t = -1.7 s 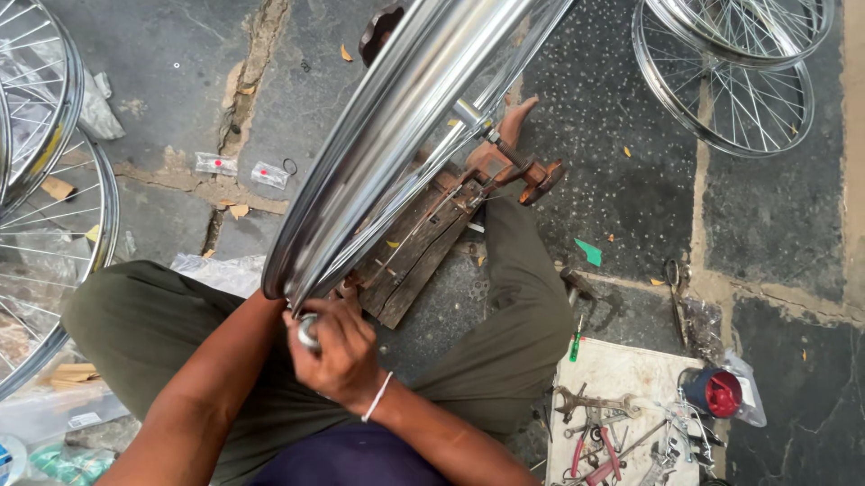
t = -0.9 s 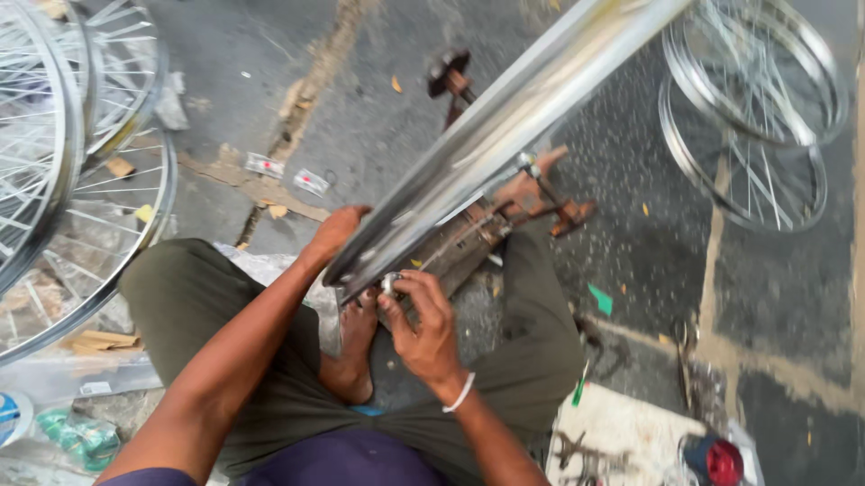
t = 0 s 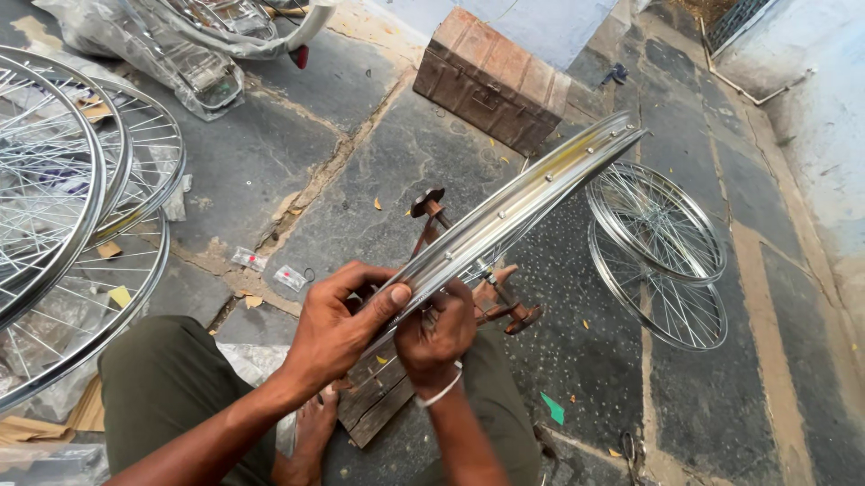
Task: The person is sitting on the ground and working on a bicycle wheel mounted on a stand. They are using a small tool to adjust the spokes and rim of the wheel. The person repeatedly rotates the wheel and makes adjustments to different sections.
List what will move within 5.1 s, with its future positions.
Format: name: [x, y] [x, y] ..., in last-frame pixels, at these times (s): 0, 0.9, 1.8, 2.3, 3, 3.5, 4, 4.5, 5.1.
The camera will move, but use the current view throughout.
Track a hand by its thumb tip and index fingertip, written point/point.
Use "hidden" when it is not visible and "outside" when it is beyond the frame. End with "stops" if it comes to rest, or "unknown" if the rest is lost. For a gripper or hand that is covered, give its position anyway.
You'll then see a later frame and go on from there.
left hand: [400, 293]/[398, 288] [415, 275]/[415, 260] [403, 286]/[395, 306] [400, 271]/[397, 262] [406, 275]/[398, 282] [401, 275]/[396, 299] [393, 277]/[403, 256] [406, 291]/[401, 260] [430, 278]/[421, 239]
right hand: [410, 293]/[426, 288] [423, 292]/[438, 264] [404, 302]/[426, 276] [445, 278]/[468, 261] [425, 270]/[406, 264] [401, 292]/[415, 241] [411, 288]/[414, 266] [422, 291]/[432, 280] [431, 292]/[432, 277]

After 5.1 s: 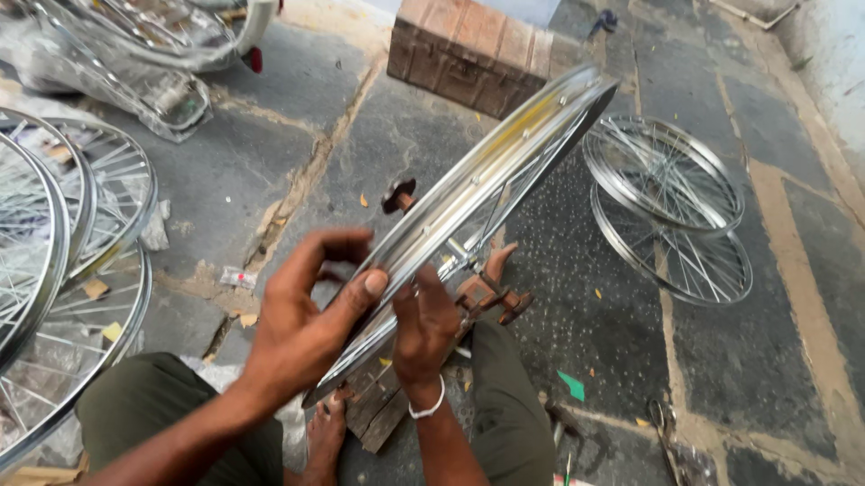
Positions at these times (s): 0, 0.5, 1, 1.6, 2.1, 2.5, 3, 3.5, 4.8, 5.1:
chrome spoked bicycle wheel: [462, 223] [420, 247] [419, 257] [419, 256] [420, 257] [422, 253] [437, 238] [419, 263] [455, 230] [463, 222]
small round metal spoke wrench: hidden [406, 383] hidden hidden hidden hidden hidden hidden [371, 349] hidden
left hand: [387, 274]/[374, 232] [260, 356]/[272, 362] [321, 407]/[312, 398] [339, 399]/[326, 377] [336, 400]/[326, 386] [324, 349]/[309, 314] [398, 320]/[367, 255] [328, 422]/[303, 381] [323, 361]/[318, 361] [351, 312]/[346, 311]
right hand: [405, 284]/[404, 268] [392, 372]/[407, 384] [377, 358]/[395, 384] [377, 360]/[396, 389] [377, 361]/[394, 388] [376, 363]/[393, 390] [385, 371]/[393, 389] [377, 364]/[393, 390] [359, 360]/[378, 336] [371, 328]/[367, 292]

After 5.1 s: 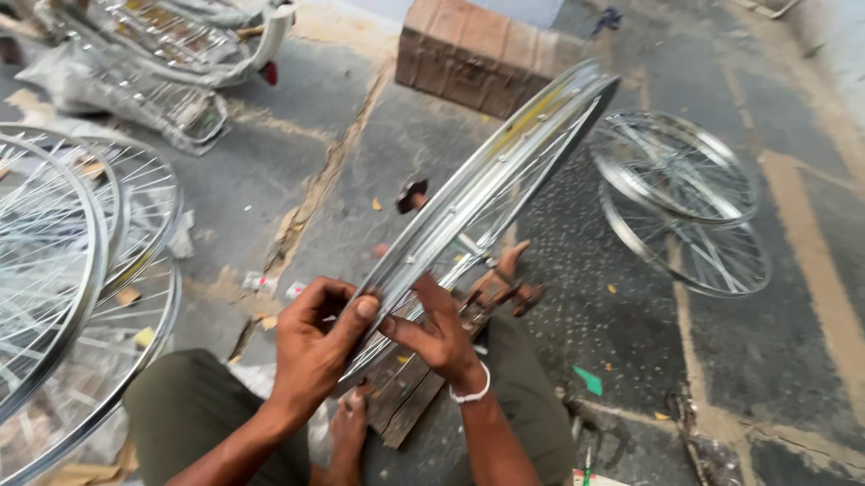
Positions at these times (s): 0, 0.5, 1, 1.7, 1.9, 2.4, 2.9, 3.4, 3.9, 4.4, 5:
chrome spoked bicycle wheel: [476, 216] [494, 227] [503, 223] [461, 234] [466, 222] [498, 223] [498, 221] [498, 224] [487, 230] [466, 230] [454, 245]
small round metal spoke wrench: hidden hidden hidden [474, 335] [456, 395] [412, 410] [357, 395] [342, 395] [343, 393] [351, 394] [339, 397]
left hand: [368, 307]/[362, 306] [391, 291]/[389, 282] [406, 281]/[402, 268] [304, 327]/[333, 330] [341, 328]/[344, 317] [365, 333]/[365, 329] [367, 328]/[364, 327] [367, 330]/[364, 326] [365, 329]/[363, 328] [364, 334]/[356, 334] [361, 340]/[360, 333]
right hand: [388, 322]/[383, 287] [403, 297]/[408, 271] [418, 276]/[428, 270] [478, 345]/[478, 337] [455, 394]/[449, 395] [407, 419]/[408, 421] [344, 398]/[354, 397] [321, 384]/[342, 396] [328, 383]/[345, 392] [323, 389]/[348, 399] [329, 388]/[339, 383]

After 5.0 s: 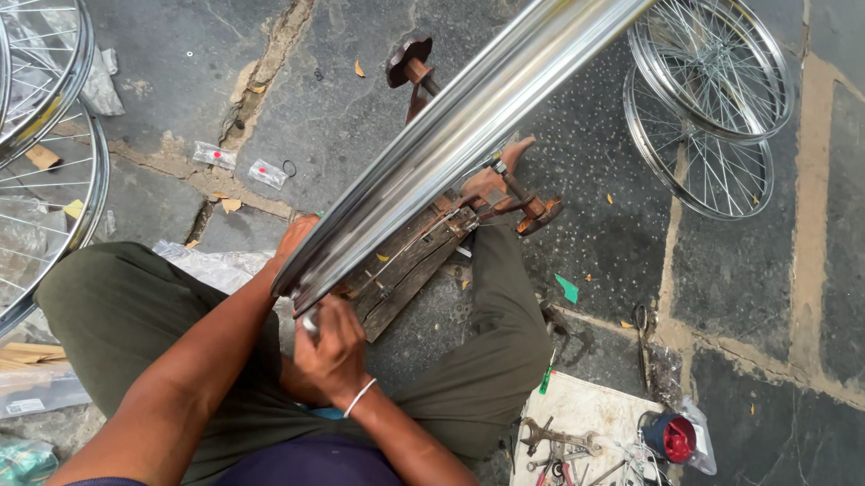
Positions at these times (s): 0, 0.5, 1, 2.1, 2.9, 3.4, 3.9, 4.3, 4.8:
chrome spoked bicycle wheel: [453, 142] [454, 139] [455, 126] [526, 138] [534, 136] [538, 124] [540, 136] [526, 138] [531, 144]
small round metal spoke wrench: [311, 321] [322, 308] [367, 295] hidden hidden hidden hidden hidden hidden
left hand: [333, 242]/[332, 233] [336, 236]/[333, 230] [331, 233]/[328, 225] [390, 240]/[401, 223] [343, 272]/[352, 261] [344, 278]/[353, 260] [353, 268]/[352, 246] [365, 230]/[344, 242] [373, 230]/[360, 200]
right hand: [298, 310]/[311, 306] [311, 302]/[324, 306] [358, 303]/[366, 298] [395, 263]/[427, 238] [363, 303]/[360, 256] [371, 289]/[364, 268] [381, 272]/[386, 248] [392, 242]/[426, 202] [399, 231]/[432, 200]

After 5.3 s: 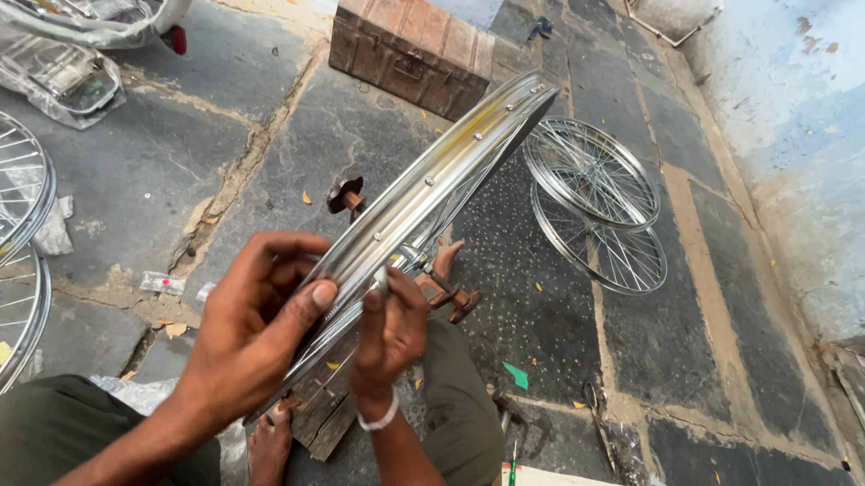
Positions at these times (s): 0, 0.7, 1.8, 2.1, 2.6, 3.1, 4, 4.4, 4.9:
chrome spoked bicycle wheel: [412, 223] [405, 247] [422, 243] [424, 243] [417, 252] [404, 254] [392, 256] [397, 243] [394, 230]
small round metal spoke wrench: [380, 281] [370, 415] [282, 413] [271, 421] [267, 423] [256, 421] [263, 427] [309, 388] hidden
left hand: [310, 303]/[306, 265] [281, 351]/[276, 346] [298, 344]/[286, 344] [298, 346]/[287, 346] [294, 347]/[288, 347] [289, 354]/[282, 351] [281, 355]/[276, 342] [279, 348]/[274, 348] [265, 333]/[263, 333]
right hand: [373, 298]/[384, 279] [364, 417]/[368, 415] [255, 415]/[274, 413] [246, 418]/[272, 423] [250, 411]/[258, 403] [223, 407]/[255, 418] [255, 415]/[267, 419] [294, 401]/[304, 398] [297, 366]/[284, 322]

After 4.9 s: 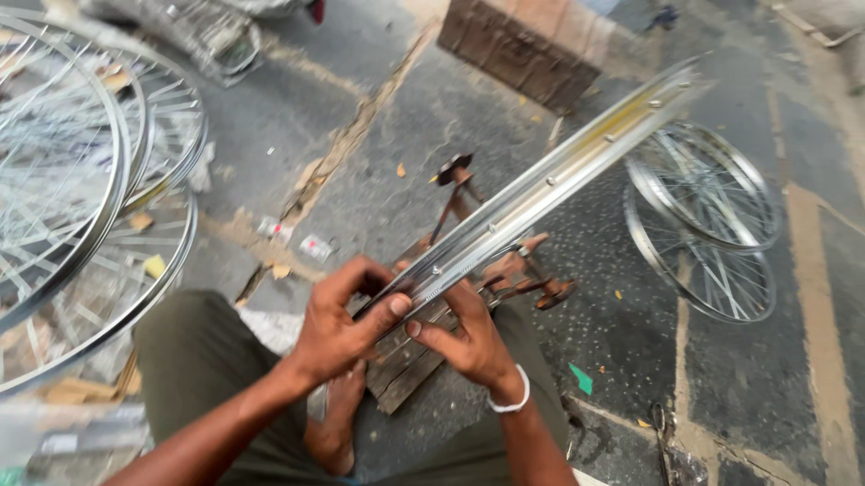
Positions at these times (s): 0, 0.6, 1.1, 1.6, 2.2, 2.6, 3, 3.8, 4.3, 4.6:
chrome spoked bicycle wheel: [520, 216] [535, 213] [536, 232] [536, 228] [540, 228] [550, 238] stops
small round metal spoke wrench: hidden hidden [487, 317] [486, 313] [485, 307] [484, 303] [485, 297] [486, 284] [479, 277] [474, 272]
left hand: [391, 289]/[385, 289] [426, 292]/[421, 282] [436, 278]/[429, 240] [451, 256]/[444, 256] [457, 264]/[448, 250] [420, 248]/[425, 230] [437, 277]/[430, 249] [426, 285]/[420, 252] [454, 260]/[439, 245] [463, 262]/[457, 255]
right hand: [412, 325]/[408, 283] [429, 282]/[442, 270] [474, 305]/[491, 289] [458, 288]/[455, 245] [457, 260]/[468, 249] [473, 285]/[492, 268] [431, 289]/[459, 277] [473, 292]/[490, 280] [447, 281]/[475, 261] [470, 273]/[456, 245]

